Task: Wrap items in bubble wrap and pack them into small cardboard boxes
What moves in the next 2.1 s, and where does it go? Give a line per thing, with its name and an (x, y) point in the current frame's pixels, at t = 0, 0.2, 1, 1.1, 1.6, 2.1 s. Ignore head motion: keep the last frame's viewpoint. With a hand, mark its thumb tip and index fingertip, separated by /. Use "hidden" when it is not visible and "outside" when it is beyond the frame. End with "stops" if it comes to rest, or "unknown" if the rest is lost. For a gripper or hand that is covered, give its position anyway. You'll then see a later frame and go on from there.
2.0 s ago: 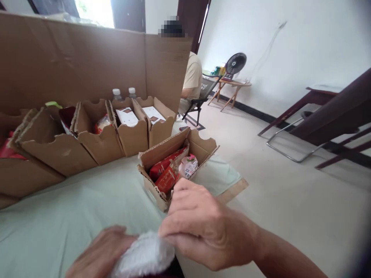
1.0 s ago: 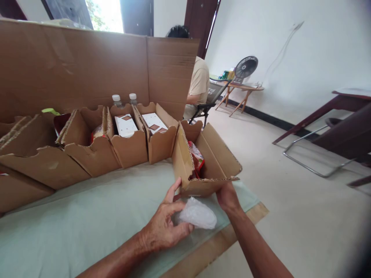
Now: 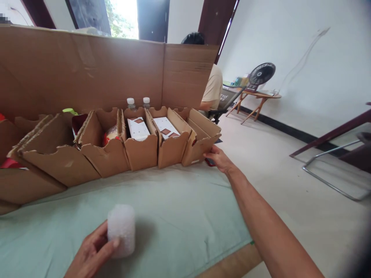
small cardboard box with red and pink snack packets: (201, 137) (199, 137) (195, 131) stops
long bubble wrap sheet: (122, 230) (97, 239) (103, 225) (105, 226) (105, 232) (114, 228)
left hand: (119, 235)/(125, 223) (95, 233)/(99, 220) (92, 219)/(109, 209) (93, 216)/(109, 209) (96, 225)/(97, 223) (99, 235)/(98, 213)
right hand: (204, 155)/(202, 145) (200, 153)/(197, 143) (191, 151)/(193, 147) (190, 151)/(193, 148) (145, 228)/(144, 217) (103, 254)/(103, 229)

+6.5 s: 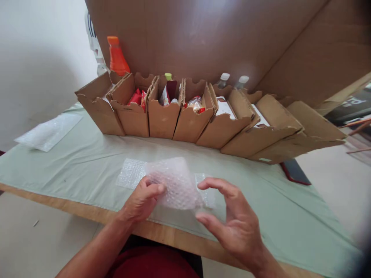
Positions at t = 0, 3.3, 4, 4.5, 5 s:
clear bubble wrap sheet: (173, 183) (174, 164) stops
long bubble wrap sheet: hidden hidden (165, 180) (169, 189) (167, 183)
left hand: (169, 187)/(171, 181) (174, 192)/(177, 184) (174, 186)/(171, 168) (153, 185)/(143, 146) (135, 168)/(139, 165)
right hand: (198, 204)/(201, 179) (217, 110)/(223, 113) (196, 190)/(179, 185) (195, 190)/(189, 193) (219, 177)/(215, 180)

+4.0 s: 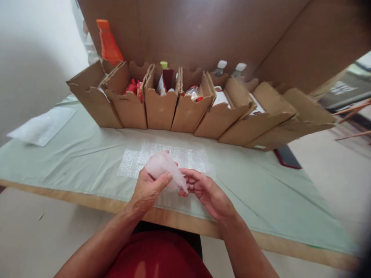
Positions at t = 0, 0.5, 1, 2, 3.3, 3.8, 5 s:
long bubble wrap sheet: (165, 170) (168, 176) (166, 171) (138, 163) stops
clear bubble wrap sheet: hidden hidden hidden hidden (183, 157) (186, 165) (184, 164)
left hand: (174, 171)/(170, 156) (153, 171)/(142, 134) (135, 158)/(138, 155) (168, 192)/(175, 175) (154, 150)/(151, 135) (162, 167)/(171, 166) (176, 179)/(180, 162)
right hand: (195, 174)/(178, 171) (195, 173)/(188, 175) (217, 162)/(213, 166) (189, 108)/(188, 109) (216, 153)/(208, 149) (216, 164)/(210, 163) (189, 86)/(183, 90)

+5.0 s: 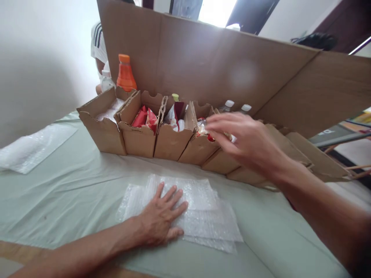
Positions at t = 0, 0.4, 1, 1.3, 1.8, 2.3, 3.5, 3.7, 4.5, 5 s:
clear bubble wrap sheet: (181, 124) (191, 130) (220, 146) (194, 185) (168, 199) (174, 228) (173, 208) (183, 210) stops
left hand: (186, 233)/(188, 205) (187, 235)/(188, 204) (192, 228)/(194, 192) (189, 222)/(182, 182) (164, 201)/(163, 195) (168, 249)/(154, 256) (136, 202)/(139, 181) (174, 242)/(173, 217) (165, 210)/(167, 212) (168, 213)/(168, 214)
right hand: (210, 132)/(202, 133) (177, 128)/(180, 126) (225, 155)/(238, 152) (210, 199)/(214, 199) (201, 198)/(190, 200) (174, 252)/(201, 217) (200, 224)/(195, 209) (218, 189)/(211, 179) unknown

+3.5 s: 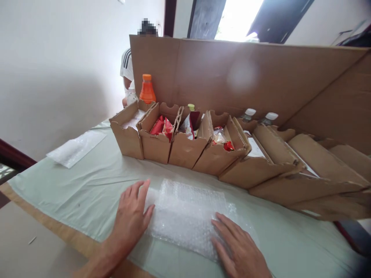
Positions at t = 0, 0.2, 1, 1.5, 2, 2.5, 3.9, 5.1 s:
clear bubble wrap sheet: (185, 219) (196, 223) (196, 223) (196, 223) (196, 223) hidden hidden hidden
clear bubble wrap sheet: hidden hidden hidden hidden (186, 131) (184, 227) (186, 213) (191, 204)
left hand: (150, 205)/(153, 185) (185, 253)/(185, 226) (177, 217)/(179, 220) (180, 221)/(180, 222) (174, 234)/(177, 212) (187, 245)/(184, 224) (188, 218)/(189, 209) (190, 237)/(190, 222)
right hand: (214, 240)/(208, 222) (231, 200)/(224, 189) unknown

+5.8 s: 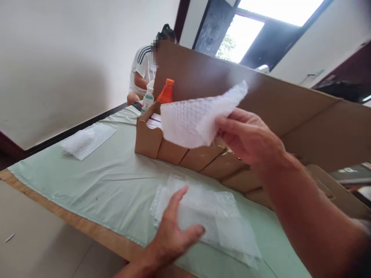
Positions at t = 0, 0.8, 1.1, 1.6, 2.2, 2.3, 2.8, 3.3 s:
clear bubble wrap sheet: (200, 120) (219, 236) (214, 220) (209, 218) (209, 218) (209, 218) (209, 218) (217, 226)
left hand: (201, 224)/(189, 187) (183, 227)/(175, 211) (174, 208)/(174, 189) (196, 195)/(189, 180) (198, 206)/(188, 195) (203, 206)/(191, 199) (212, 212)/(197, 212) (200, 217)/(197, 215)
right hand: (214, 118)/(212, 115) (246, 244)/(244, 215) (238, 225)/(245, 208) (200, 235)/(202, 210) (202, 232)/(203, 210) (202, 232)/(202, 210) (200, 235)/(202, 211) (223, 238)/(222, 217)

